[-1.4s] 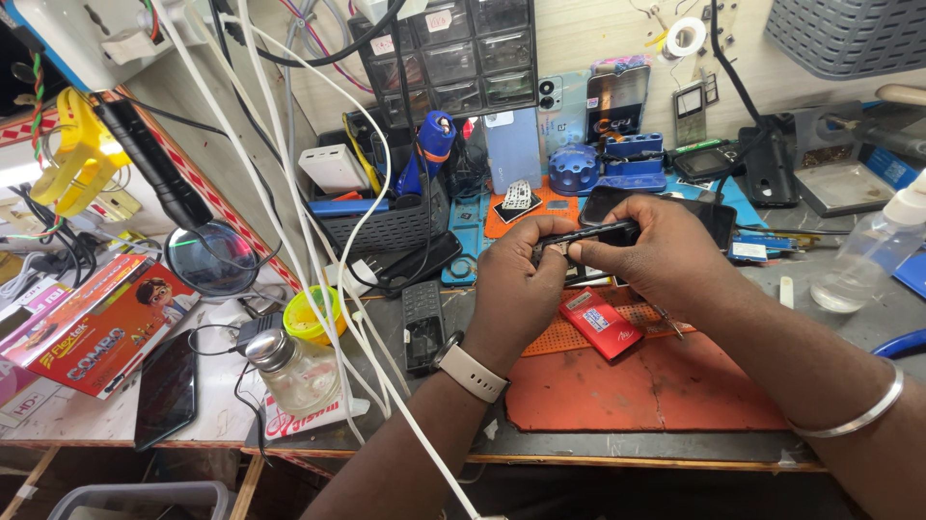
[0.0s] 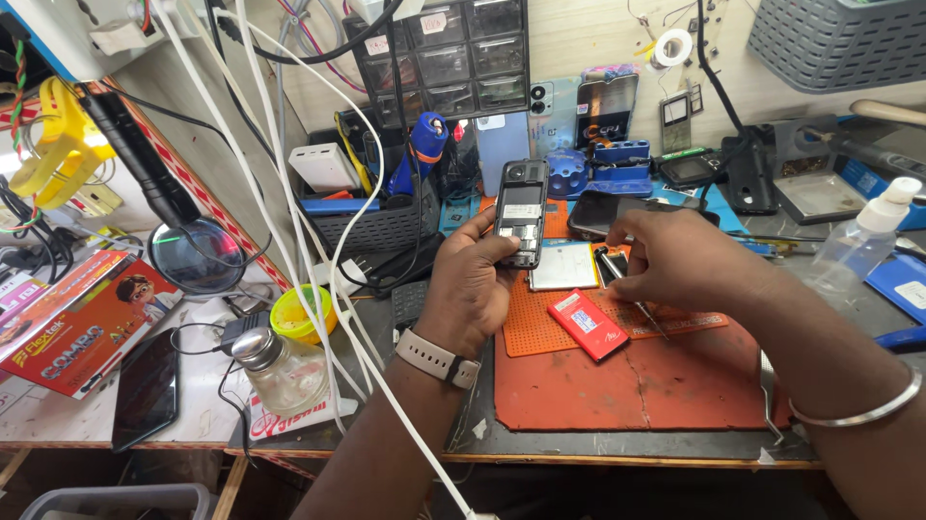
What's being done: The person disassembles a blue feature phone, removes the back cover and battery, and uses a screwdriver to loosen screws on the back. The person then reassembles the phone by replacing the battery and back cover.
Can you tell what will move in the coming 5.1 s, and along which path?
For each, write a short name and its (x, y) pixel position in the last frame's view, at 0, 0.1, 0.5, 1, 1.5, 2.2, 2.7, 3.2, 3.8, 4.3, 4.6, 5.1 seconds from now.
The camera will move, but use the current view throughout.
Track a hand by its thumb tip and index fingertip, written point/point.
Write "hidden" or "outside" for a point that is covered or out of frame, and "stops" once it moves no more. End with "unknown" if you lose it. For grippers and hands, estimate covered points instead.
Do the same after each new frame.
blue feature phone: (521, 214) (519, 216) (513, 233) (502, 239) (512, 243) (517, 243) (531, 243) (528, 236) (537, 235) stops
left hand: (515, 240)/(511, 207) (515, 238)/(515, 207) (473, 204)/(507, 200) (484, 199)/(499, 208) (484, 202)/(504, 205) (499, 226)/(497, 218) (527, 241)/(507, 227) (522, 231)/(501, 222) (527, 230)/(509, 222) (525, 230)/(506, 217) stops
right hand: (617, 293)/(624, 248) (623, 287)/(626, 246) (618, 271)/(624, 254) (622, 301)/(643, 283) (631, 302)/(644, 296) (620, 285)/(638, 278) (571, 273)/(566, 259) (561, 266)/(566, 249) (566, 262)/(572, 249) (574, 245)/(586, 221) (573, 237)/(582, 222) (576, 244)/(587, 233)

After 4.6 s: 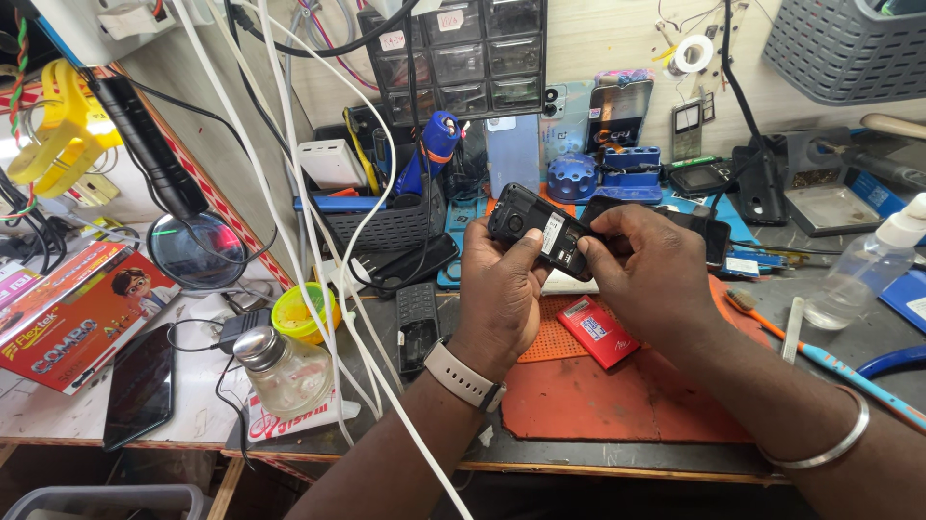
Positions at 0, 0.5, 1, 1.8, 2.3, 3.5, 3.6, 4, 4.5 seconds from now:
blue feature phone: (544, 233) (549, 235) (524, 266) (556, 286) (524, 267) (571, 241) stops
red phone battery: (598, 331) (598, 331) (587, 334) (560, 299) (532, 276) hidden hidden hidden hidden
left hand: (534, 232)/(515, 216) (540, 231)/(520, 214) (481, 212)/(506, 214) (514, 196)/(564, 206) (534, 232)/(511, 213) (554, 239)/(548, 220) stops
right hand: (587, 242)/(596, 228) (590, 249)/(600, 238) (573, 361)/(587, 290) (567, 289)/(570, 261) (640, 243)/(660, 222) (600, 260)/(571, 252) stops

